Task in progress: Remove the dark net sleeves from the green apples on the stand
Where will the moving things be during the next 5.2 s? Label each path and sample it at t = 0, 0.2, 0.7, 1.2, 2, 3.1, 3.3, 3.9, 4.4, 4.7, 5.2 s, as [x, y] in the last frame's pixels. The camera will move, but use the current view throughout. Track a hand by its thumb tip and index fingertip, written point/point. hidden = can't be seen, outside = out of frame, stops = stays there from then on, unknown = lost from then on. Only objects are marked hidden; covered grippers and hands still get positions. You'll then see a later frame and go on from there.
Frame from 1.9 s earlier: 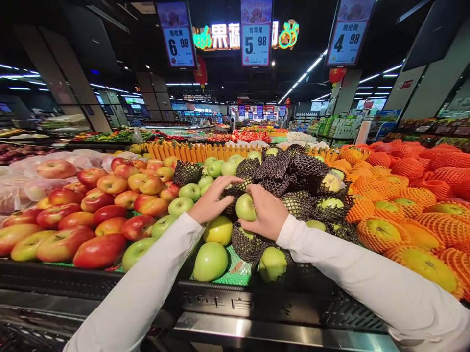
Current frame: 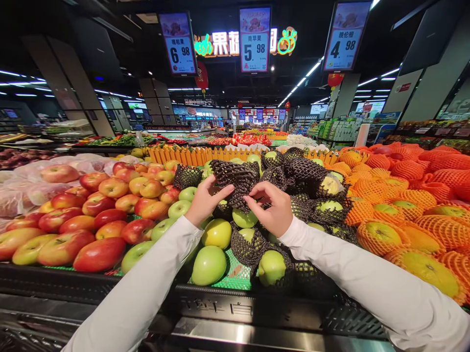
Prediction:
green apple: [245, 215] [245, 215] [245, 215] [245, 215] [245, 215] [242, 205] [240, 201] [233, 195] [230, 195] [231, 194] [235, 195]
dark net sleeve: [235, 180] [233, 178] [231, 175] [230, 218] [242, 215] [240, 204] [237, 201] [228, 196] [229, 195] [231, 194] [235, 195]
left hand: [236, 186]/[231, 178] [229, 181]/[221, 177] [208, 168]/[199, 174] [231, 184]/[225, 191] [241, 202]/[238, 210] [238, 190]/[240, 195] [238, 182]/[245, 191] [223, 175]/[232, 184] [216, 172]/[232, 184] [218, 174]/[231, 182] [225, 181]/[236, 184]
right hand: [248, 197]/[251, 199] [250, 194]/[254, 193] [251, 190]/[258, 187] [238, 200]/[235, 194] [261, 210]/[253, 207] [252, 189]/[247, 193] [253, 186]/[249, 190] [250, 203]/[250, 183] [256, 203]/[245, 184] [257, 193]/[244, 185] [247, 201]/[243, 188]

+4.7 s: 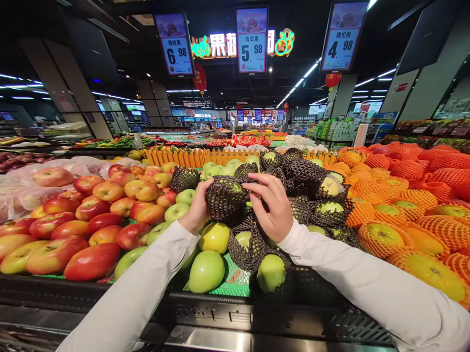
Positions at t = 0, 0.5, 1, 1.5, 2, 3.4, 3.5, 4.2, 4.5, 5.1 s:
green apple: [227, 198] [231, 198] [236, 196] [249, 193] [252, 193] [251, 191] [251, 191] [245, 200] [240, 204] [183, 170]
dark net sleeve: [226, 198] [231, 199] [236, 196] [247, 193] [250, 193] [247, 191] [246, 191] [243, 202] [239, 206] [184, 169]
left hand: [215, 176]/[228, 184] [222, 183]/[233, 186] [225, 188]/[236, 189] [243, 215]/[240, 189] [238, 203]/[236, 198] [232, 199]/[229, 200] [232, 199]/[229, 200] [231, 204]/[230, 191] [238, 220]/[235, 190] [202, 168]/[183, 165]
right hand: [255, 196]/[241, 188] [245, 204]/[240, 191] [230, 222]/[248, 172] [236, 207]/[255, 173] [241, 198]/[257, 179] [244, 203]/[245, 175] [244, 202]/[245, 174] [242, 213]/[249, 169] [243, 218]/[246, 170] [265, 194]/[258, 181]

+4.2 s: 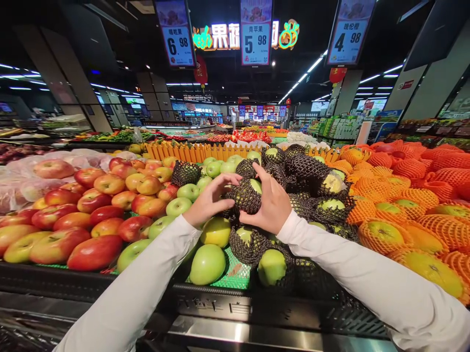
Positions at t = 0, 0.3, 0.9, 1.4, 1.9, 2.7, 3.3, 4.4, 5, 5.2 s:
green apple: [249, 195] [244, 199] [186, 164] [221, 143] [227, 155] stops
dark net sleeve: [246, 197] [243, 201] [188, 163] [222, 143] [227, 155] stops
green apple: hidden hidden [182, 246] [182, 246] [182, 246] [181, 242] [249, 207] [245, 213] stops
dark net sleeve: hidden hidden hidden hidden hidden [279, 160] [290, 163] [253, 177] [250, 186] [250, 187]
left hand: [234, 199]/[233, 185] [241, 215]/[238, 185] [205, 162]/[185, 159] [234, 152]/[216, 140] [234, 150]/[220, 144] [191, 249]/[188, 215] [253, 221]/[257, 196] [247, 192]/[249, 183] [250, 192]/[252, 180] [247, 190]/[249, 180]
right hand: [244, 208]/[252, 163] [245, 213]/[250, 164] [267, 190]/[260, 177] [257, 195]/[256, 195] [261, 186]/[265, 188] [274, 177]/[269, 167] [277, 175]/[284, 173] [253, 191]/[260, 177] [251, 202]/[255, 176] [254, 200]/[256, 173]

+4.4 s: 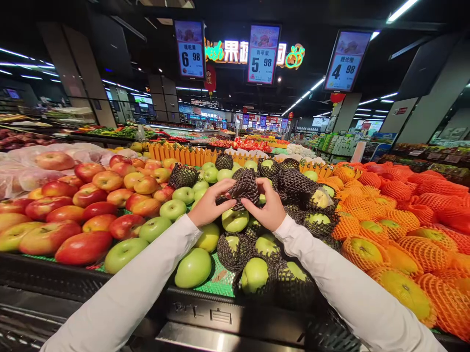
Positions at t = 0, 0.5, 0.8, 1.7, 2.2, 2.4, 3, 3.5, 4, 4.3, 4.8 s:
green apple: [235, 219] [235, 219] [235, 219] [235, 219] [235, 219] [233, 218] [238, 200] [247, 195] [246, 195] [248, 196] [242, 199]
dark net sleeve: [245, 187] [240, 195] [240, 196] [232, 223] [234, 218] [235, 218] [239, 200] [246, 193] [246, 194] [248, 194] [242, 198]
left hand: [238, 200]/[241, 192] [240, 201]/[245, 189] [237, 199]/[241, 189] [227, 217]/[218, 220] [226, 207]/[224, 208] [229, 205]/[228, 207] [231, 188]/[233, 178] [237, 188]/[242, 192] [235, 187]/[232, 188] [233, 193]/[233, 182] [243, 209]/[243, 181]
right hand: [243, 200]/[251, 187] [240, 210]/[247, 187] [243, 209]/[248, 183] [244, 207]/[240, 206] [250, 211]/[241, 204] [244, 206]/[236, 203] [246, 189]/[244, 188] [253, 192]/[253, 183] [244, 201]/[256, 187] [243, 197]/[252, 187] [239, 205]/[246, 186]

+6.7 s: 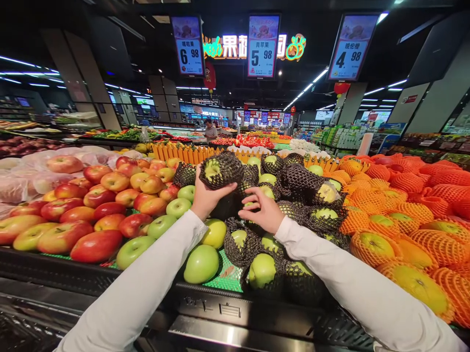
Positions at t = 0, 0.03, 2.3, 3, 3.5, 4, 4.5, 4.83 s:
green apple: [214, 169] [213, 169] [211, 184] stops
dark net sleeve: [216, 168] [215, 168] [210, 184] stops
green apple: hidden hidden hidden [211, 186] [231, 215] [233, 208] [240, 210] [238, 200]
dark net sleeve: hidden hidden hidden [271, 175] [301, 152] [256, 166] [298, 152] [249, 167]
right hand: [239, 216]/[243, 199] [237, 224]/[239, 207] [252, 204]/[247, 204] [269, 189]/[273, 177] [278, 178]/[300, 159] [261, 193]/[259, 165] [282, 185]/[292, 155] [255, 204]/[256, 169]

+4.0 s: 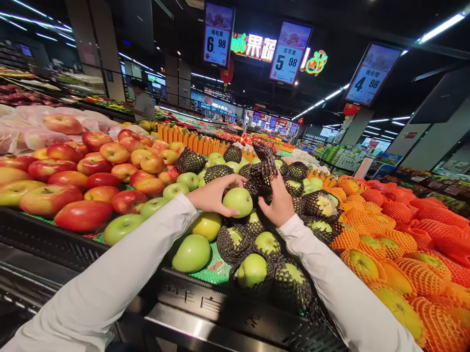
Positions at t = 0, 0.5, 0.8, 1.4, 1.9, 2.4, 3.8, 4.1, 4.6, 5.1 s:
green apple: [238, 202] [244, 206] [244, 196] [245, 202] [239, 212] stops
dark net sleeve: [264, 166] [308, 161] [259, 166] [253, 164] [248, 173] [241, 174] [237, 198] [239, 201] [239, 207] [238, 209]
left hand: [239, 215]/[242, 192] [244, 218]/[255, 192] [248, 203]/[242, 186] [239, 213]/[247, 188] [239, 212]/[240, 197] [224, 166]/[232, 169] [238, 186]/[246, 182] [228, 194]/[234, 185] [223, 203]/[221, 203] [224, 204]/[219, 203]
right hand: [264, 194]/[268, 166] [286, 190]/[303, 163] [257, 203]/[266, 169] [245, 217]/[256, 173] [251, 205]/[250, 177] [250, 211]/[241, 188] [250, 199]/[255, 191] [254, 200]/[254, 199] [261, 202]/[253, 200] [244, 196]/[253, 206]

